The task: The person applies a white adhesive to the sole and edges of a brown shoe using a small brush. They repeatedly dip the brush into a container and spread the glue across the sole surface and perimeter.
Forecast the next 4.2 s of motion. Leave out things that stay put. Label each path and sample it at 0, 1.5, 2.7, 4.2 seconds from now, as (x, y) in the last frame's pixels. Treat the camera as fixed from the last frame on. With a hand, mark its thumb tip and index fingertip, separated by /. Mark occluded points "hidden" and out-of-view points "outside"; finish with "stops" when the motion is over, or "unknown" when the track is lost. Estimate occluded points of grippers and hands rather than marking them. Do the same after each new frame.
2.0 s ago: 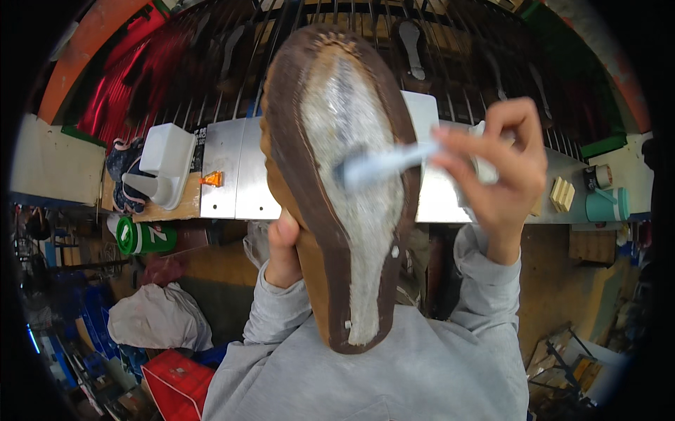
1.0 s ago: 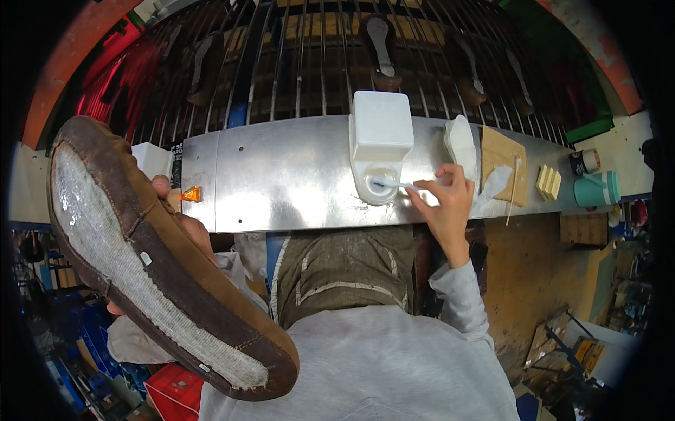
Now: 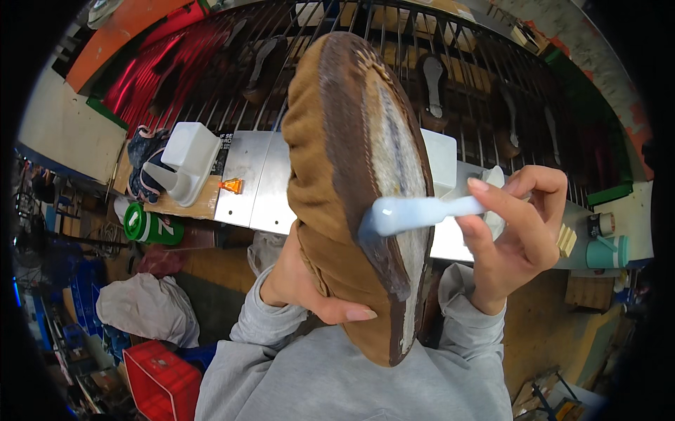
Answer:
brown suede shoe on a teal last: (356, 198) (397, 205) (341, 211) (334, 220)
white glue brush with dark bristles: (432, 210) (484, 240) (455, 293) (457, 272)
left hand: (357, 315)/(346, 203) (374, 335)/(394, 197) (335, 285)/(321, 193) (233, 179)/(309, 154)
right hand: (431, 225)/(472, 182) (486, 239)/(511, 175) (453, 291)/(472, 245) (453, 274)/(467, 229)

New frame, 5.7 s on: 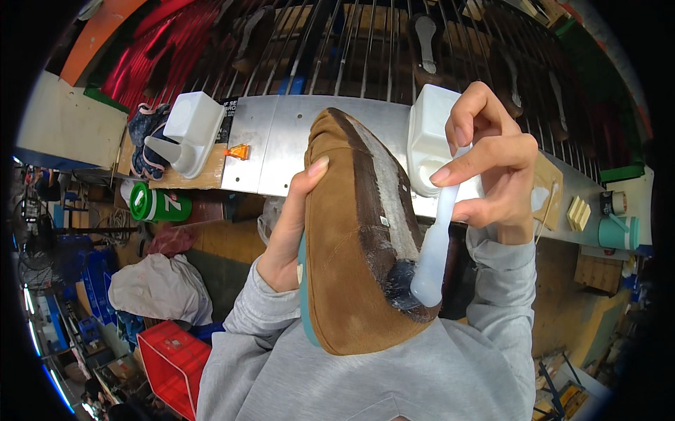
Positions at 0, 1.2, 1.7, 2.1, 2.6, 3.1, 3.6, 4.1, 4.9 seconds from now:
brown suede shoe on a teal last: (361, 240) (397, 279) (408, 283) (407, 278) (281, 185) (171, 148) (327, 113) (375, 129) (392, 143)
white glue brush with dark bristles: (440, 229) (428, 236) (447, 240) (446, 236) (467, 174) (459, 192) (455, 211) (495, 105) (518, 147)
left hand: (319, 161)/(366, 166) (368, 332)/(416, 239) (367, 357)/(410, 235) (366, 365)/(399, 221) (164, 267)/(141, 124) (172, 149)/(170, 70) (318, 188)/(231, 92) (410, 282)/(383, 193) (403, 280)/(406, 233)
right hand: (439, 236)/(437, 178) (437, 243)/(422, 194) (455, 250)/(444, 203) (455, 248)/(443, 202) (476, 179)/(484, 170) (467, 197)/(474, 194) (456, 221)/(489, 169) (488, 131)/(526, 90) (523, 150)/(538, 97)

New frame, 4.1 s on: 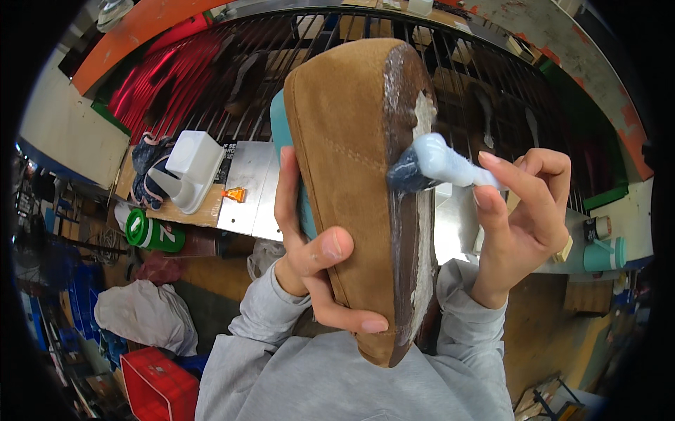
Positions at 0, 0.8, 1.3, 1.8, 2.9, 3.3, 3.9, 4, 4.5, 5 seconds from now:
brown suede shoe on a teal last: (359, 195) (373, 205) (357, 211) (350, 225) (365, 237) (363, 232) (205, 205) (186, 217) (325, 216) (351, 230)
white glue brush with dark bristles: (459, 171) (478, 204) (456, 273) (451, 304) (453, 299) (448, 288) (439, 229) (439, 231) (430, 285) (432, 212)
left hand: (388, 318)/(361, 250) (382, 317)/(379, 279) (386, 290)/(380, 250) (377, 255)/(364, 209) (374, 205)/(341, 169) (372, 203)/(331, 167) (246, 230)/(233, 143) (252, 195)/(233, 144) (317, 178)/(265, 144) (363, 204)/(315, 177)
right hand: (452, 193)/(488, 155) (482, 207)/(500, 157) (444, 274)/(465, 220) (438, 299)/(456, 255) (451, 300)/(463, 251) (445, 287)/(460, 241) (445, 234)/(453, 230) (445, 237)/(454, 234) (424, 292)/(444, 252) (425, 239)/(450, 203)

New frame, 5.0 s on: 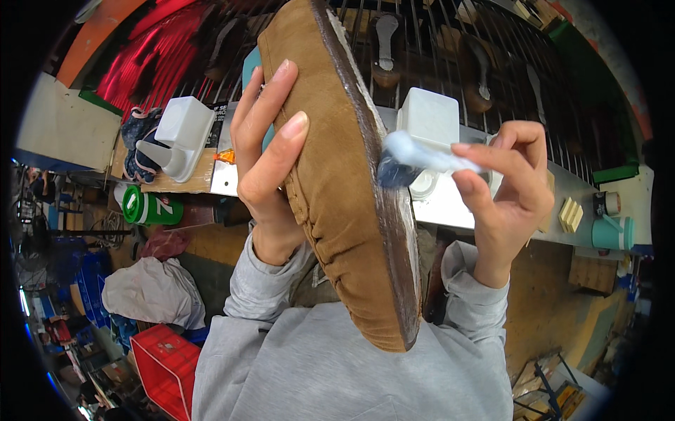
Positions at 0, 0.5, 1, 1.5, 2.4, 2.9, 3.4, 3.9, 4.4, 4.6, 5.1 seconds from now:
brown suede shoe on a teal last: (340, 179) (349, 190) (348, 219) (361, 247) (240, 200) (214, 190) (218, 185) (280, 110) (351, 126) (376, 148) (340, 174)
white glue brush with dark bristles: (438, 160) (457, 243) (428, 237) (419, 231) (549, 138) (505, 140) (520, 260) (445, 264) (524, 19) (518, 14) (446, 145)
white sole-shaped filler pad: hidden hidden hidden hidden hidden (496, 174) (511, 249) (418, 275) (386, 166) (397, 164) (347, 150)
left hand: (355, 150)/(292, 116) (344, 137)/(282, 91) (358, 183)/(321, 129) (379, 220)/(386, 182) (146, 188)/(238, 98) (137, 191)/(215, 106) (142, 179)/(229, 98) (192, 121)/(220, 85) (233, 139)/(324, 84) (275, 153)/(348, 106) (272, 151)/(318, 131)
right hand: (431, 192)/(459, 149) (429, 259)/(457, 204) (403, 251)/(423, 187) (412, 241)/(419, 175) (535, 149)/(534, 145) (504, 149)/(508, 143) (510, 269)/(512, 262) (426, 282)/(428, 263) (406, 109)/(424, 88) (409, 74)/(455, 28) (395, 232)/(438, 152)

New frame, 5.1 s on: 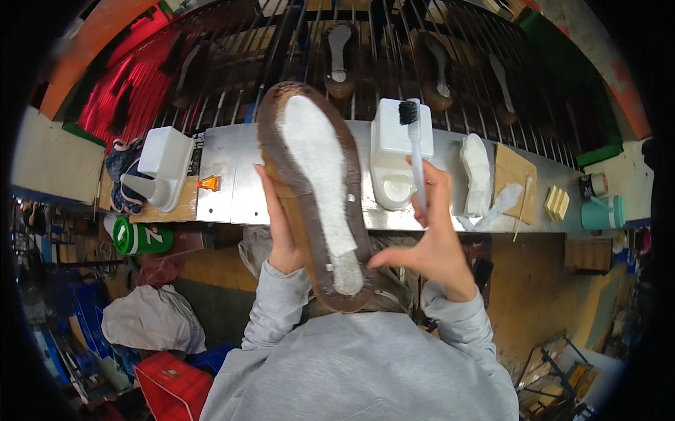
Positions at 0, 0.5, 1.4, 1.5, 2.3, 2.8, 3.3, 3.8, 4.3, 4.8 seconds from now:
brown suede shoe on a teal last: (316, 195) (261, 198) (340, 198) (344, 201) (244, 92) (246, 59) outside hidden hidden hidden
white glue brush with dark bristles: (417, 156) (428, 189) (412, 123) (417, 99) (502, 183) (486, 165) (493, 175) (480, 182) (425, 189) (424, 196)
white sole-shaped filler pad: (321, 171) (241, 174) (358, 198) (361, 201) (244, 68) (253, 48) outside hidden hidden hidden
brown suede shoe with white padded sole: (339, 59) (339, 59) (339, 59) (339, 59) (339, 59) (339, 59) (331, 41) (302, 42) (234, 188) (223, 215)
left hand: (250, 178)/(293, 153) (222, 180)/(299, 163) (218, 213)/(293, 165) (229, 209)/(299, 166) (237, 92)/(252, 83) (220, 69)/(229, 75) (342, 92)/(319, 53) (225, 112)/(256, 67) (140, 161)/(242, 98) (165, 178)/(210, 115)
right hand: (374, 247)/(410, 164) (435, 201)/(433, 192) (431, 138)/(440, 107) (438, 132)/(449, 103) (490, 192)/(496, 182) (482, 174)/(487, 163) (493, 183)/(497, 173) (484, 194)/(483, 185) (428, 200)/(431, 190) (431, 205)/(436, 197)

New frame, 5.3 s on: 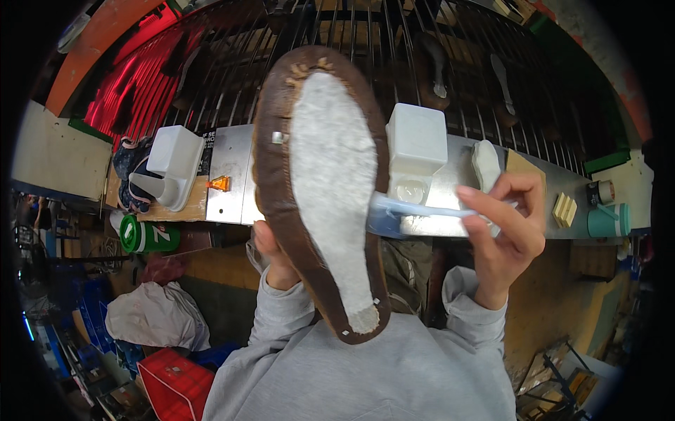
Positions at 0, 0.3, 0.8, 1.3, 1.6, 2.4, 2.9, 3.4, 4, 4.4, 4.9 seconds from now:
white glue brush with dark bristles: (430, 212) (408, 222) (408, 280) (438, 195) (434, 202) (410, 231) (442, 164) (474, 89) (472, 232) (462, 250) (448, 267)
brown suede shoe with white padded sole: (325, 192) (328, 200) (315, 207) (260, 223) (210, 243) (329, 184) (368, 188) (383, 203) (385, 194) (379, 202) (355, 213)
left hand: (246, 208)/(282, 165) (253, 209)/(301, 169) (236, 186)/(305, 156) (160, 190)/(268, 131) (129, 237)/(249, 146) (336, 289)/(327, 174) (373, 329)/(364, 195) (381, 342)/(389, 224) (376, 343)/(364, 164) (371, 337)/(359, 162) (345, 330)/(359, 182)
right hand: (456, 208)/(472, 179) (428, 204)/(445, 164) (420, 268)/(422, 248) (442, 206)/(448, 198) (443, 209)/(450, 202) (407, 242)/(437, 198) (448, 191)/(482, 154) (492, 142)/(515, 115) (452, 227)/(485, 167) (463, 241)/(482, 185) (449, 263)/(463, 212)

